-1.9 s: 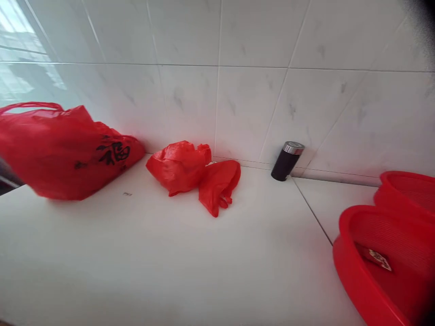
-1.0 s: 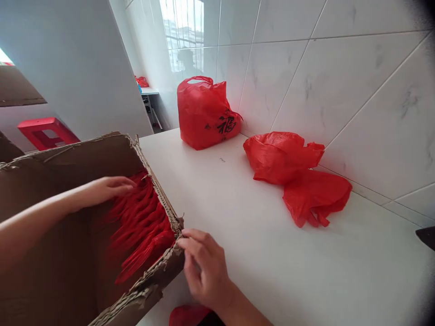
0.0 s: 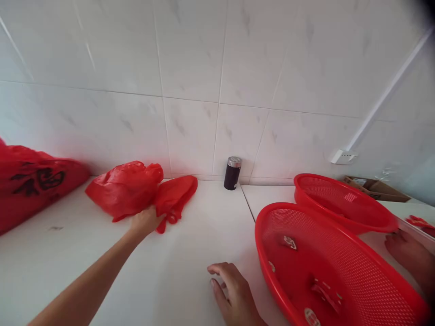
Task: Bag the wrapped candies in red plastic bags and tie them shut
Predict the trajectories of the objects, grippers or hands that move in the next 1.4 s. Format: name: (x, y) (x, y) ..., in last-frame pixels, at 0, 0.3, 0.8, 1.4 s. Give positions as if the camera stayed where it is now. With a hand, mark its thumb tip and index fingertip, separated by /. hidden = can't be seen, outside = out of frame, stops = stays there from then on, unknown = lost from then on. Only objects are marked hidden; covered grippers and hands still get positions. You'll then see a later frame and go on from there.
red plastic bag: (175, 197) (181, 209) (186, 202) (192, 191)
left hand: (166, 213)/(160, 213) (173, 227)/(168, 227) (173, 227)/(177, 223) (186, 218)/(186, 218)
right hand: (217, 281)/(207, 273) (200, 232)/(195, 222) (203, 196)/(199, 190) (221, 189)/(219, 185)

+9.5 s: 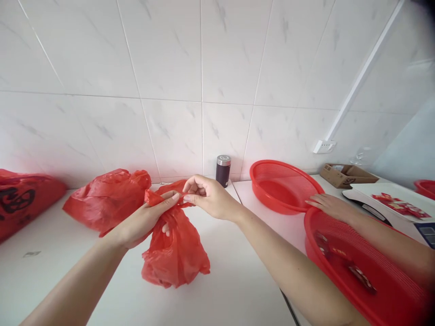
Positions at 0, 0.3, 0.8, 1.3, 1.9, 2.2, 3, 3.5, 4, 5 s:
red plastic bag: (175, 249) (182, 238) (185, 249) (185, 252) (174, 252) (178, 249) (180, 240) (180, 246) (181, 253) (176, 254)
left hand: (181, 197)/(184, 209) (182, 218)/(185, 225) (175, 216)/(189, 204) (173, 224)/(183, 200) (141, 253)/(147, 258) (163, 232)/(167, 238) (157, 236)/(164, 231) (168, 244)/(171, 231) (165, 249)/(174, 238) (136, 233)/(126, 226)
right hand: (185, 199)/(187, 197) (184, 202)/(181, 197) (182, 219)/(175, 205) (184, 223)/(178, 209) (216, 212)/(212, 222) (188, 227)/(192, 226) (200, 220)/(201, 222) (191, 241)/(199, 228) (205, 239)/(202, 232) (199, 232)/(209, 232)

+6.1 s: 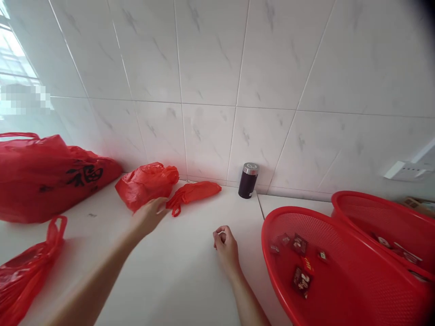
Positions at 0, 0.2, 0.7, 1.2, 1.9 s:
red plastic bag: (194, 193) (198, 191) (204, 218) (225, 195) (178, 238)
left hand: (165, 207)/(164, 200) (187, 201)/(183, 195) (192, 221)/(188, 211) unknown
right hand: (215, 233)/(216, 236) (216, 233)/(217, 236) (214, 212)/(209, 214) (242, 193)/(233, 192) (212, 246)/(200, 247)

